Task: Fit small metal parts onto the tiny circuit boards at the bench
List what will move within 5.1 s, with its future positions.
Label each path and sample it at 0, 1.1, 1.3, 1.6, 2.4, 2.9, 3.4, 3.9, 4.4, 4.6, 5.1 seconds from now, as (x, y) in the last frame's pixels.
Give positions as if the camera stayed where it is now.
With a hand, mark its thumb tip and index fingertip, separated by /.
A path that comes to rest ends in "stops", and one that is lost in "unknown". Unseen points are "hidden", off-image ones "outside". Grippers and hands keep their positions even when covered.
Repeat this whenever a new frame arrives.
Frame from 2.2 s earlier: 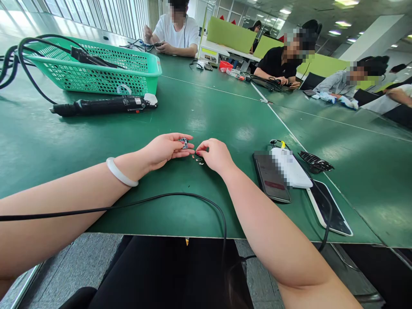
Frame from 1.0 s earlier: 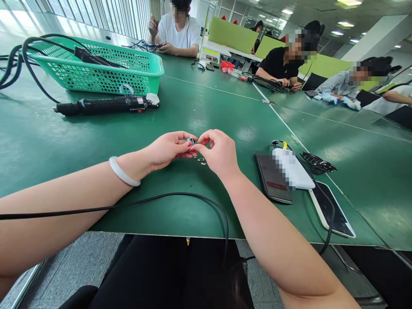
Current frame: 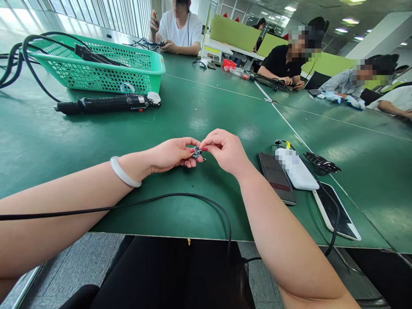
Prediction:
tiny circuit board: (196, 152) (198, 156) (197, 156) (195, 157) (188, 142) (189, 144) (192, 147) (191, 145) (192, 143) (193, 144) (194, 146)
left hand: (198, 152)/(203, 151) (198, 155)/(203, 154) (198, 155)/(202, 154) (197, 156)/(203, 153) (186, 142)/(192, 138) (189, 143)/(192, 140) (193, 148)/(196, 146) (194, 146)/(197, 145) (194, 146)/(195, 142) stops
right hand: (205, 146)/(199, 151) (200, 147)/(198, 151) (199, 148)/(198, 151) (198, 149)/(197, 151) (198, 155)/(196, 156) (202, 146)/(198, 149) (198, 148)/(195, 152) (199, 143)/(193, 149) (194, 146)/(194, 143) (197, 147)/(195, 145) (200, 148)/(198, 143)

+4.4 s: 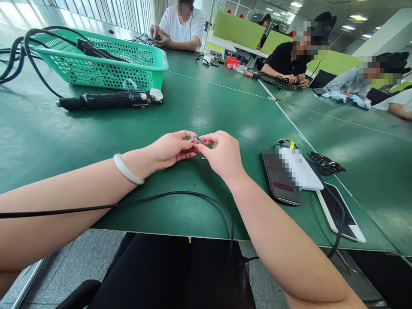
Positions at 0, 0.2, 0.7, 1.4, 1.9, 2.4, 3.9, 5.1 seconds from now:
small rectangular metal clip: (204, 158) (204, 158) (204, 158) (205, 154) (204, 154) (206, 154) (199, 143) hidden
left hand: (197, 143)/(198, 139) (195, 141)/(196, 140) (194, 143)/(196, 139) (190, 144)/(200, 140) (188, 144)/(199, 140) (190, 140)/(198, 141) stops
right hand: (197, 144)/(197, 141) (199, 145)/(198, 143) (202, 146)/(200, 141) (208, 153)/(206, 156) (207, 157)/(207, 157) (214, 151)/(210, 156) (203, 143)/(199, 145) (202, 145)/(198, 148)

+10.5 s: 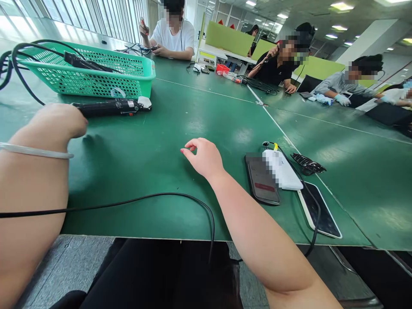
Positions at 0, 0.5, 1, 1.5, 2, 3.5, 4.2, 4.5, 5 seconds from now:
right hand: (183, 149)/(185, 151) (183, 151)/(186, 155) (184, 151)/(185, 156) (185, 151)/(185, 157) (193, 153)/(185, 149) (185, 145)/(183, 146) (182, 140)/(185, 146) stops

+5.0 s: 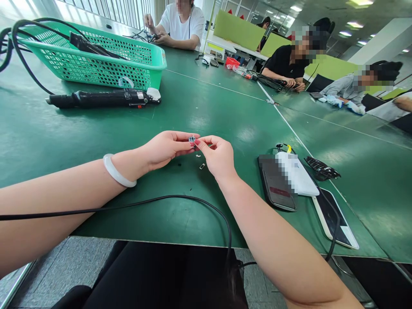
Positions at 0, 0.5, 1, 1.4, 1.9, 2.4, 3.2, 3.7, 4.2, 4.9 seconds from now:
tiny circuit board: (192, 140) (192, 143) (192, 143) (192, 143) (194, 145) (186, 143) (192, 148) (193, 146) (192, 150) (193, 151)
tiny metal contact: (198, 155) (198, 155) (198, 155) (198, 155) (198, 155) (197, 157) (196, 146) (205, 157) (203, 156) (201, 156)
left hand: (199, 144)/(203, 139) (200, 152)/(202, 138) (198, 150)/(201, 139) (197, 150)/(200, 137) (199, 154)/(204, 138) (194, 148)/(196, 139) (195, 149)/(197, 145) (195, 149)/(193, 143) (194, 156)/(193, 147) (194, 157)/(193, 148)
right hand: (196, 138)/(195, 144) (198, 142)/(197, 147) (195, 142)/(197, 148) (195, 143)/(198, 146) (197, 141)/(198, 145) (199, 157)/(199, 159) (199, 146)/(196, 149) (205, 142)/(200, 145) (206, 156)/(204, 159) (204, 156)/(202, 156)

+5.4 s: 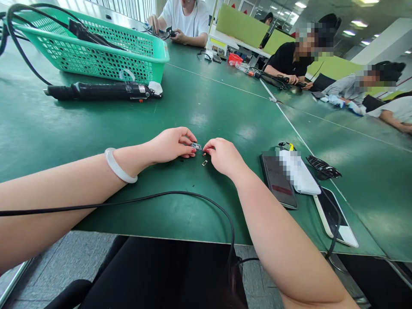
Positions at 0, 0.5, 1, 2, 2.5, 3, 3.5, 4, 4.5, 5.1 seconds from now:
tiny circuit board: (196, 147) (197, 147) (197, 145) (194, 140) (192, 139) (193, 140) stops
tiny black piece: (182, 161) (182, 161) (182, 161) (182, 161) (190, 151) (200, 141) hidden hidden hidden hidden
left hand: (197, 152)/(196, 144) (198, 154)/(196, 146) (200, 152)/(195, 145) (199, 141)/(191, 138) (197, 140)/(189, 137) (200, 141)/(191, 139) (201, 143)/(194, 139) (197, 144)/(192, 137) (197, 145)/(192, 138) (196, 148)/(193, 140)
right hand: (210, 150)/(204, 154) (207, 144)/(206, 148) (204, 141)/(203, 147) (191, 162)/(192, 158) (185, 161)/(183, 159) (205, 142)/(200, 144) (203, 141)/(197, 143) (203, 165)/(203, 161) (206, 158)/(199, 157) (212, 156)/(209, 161)

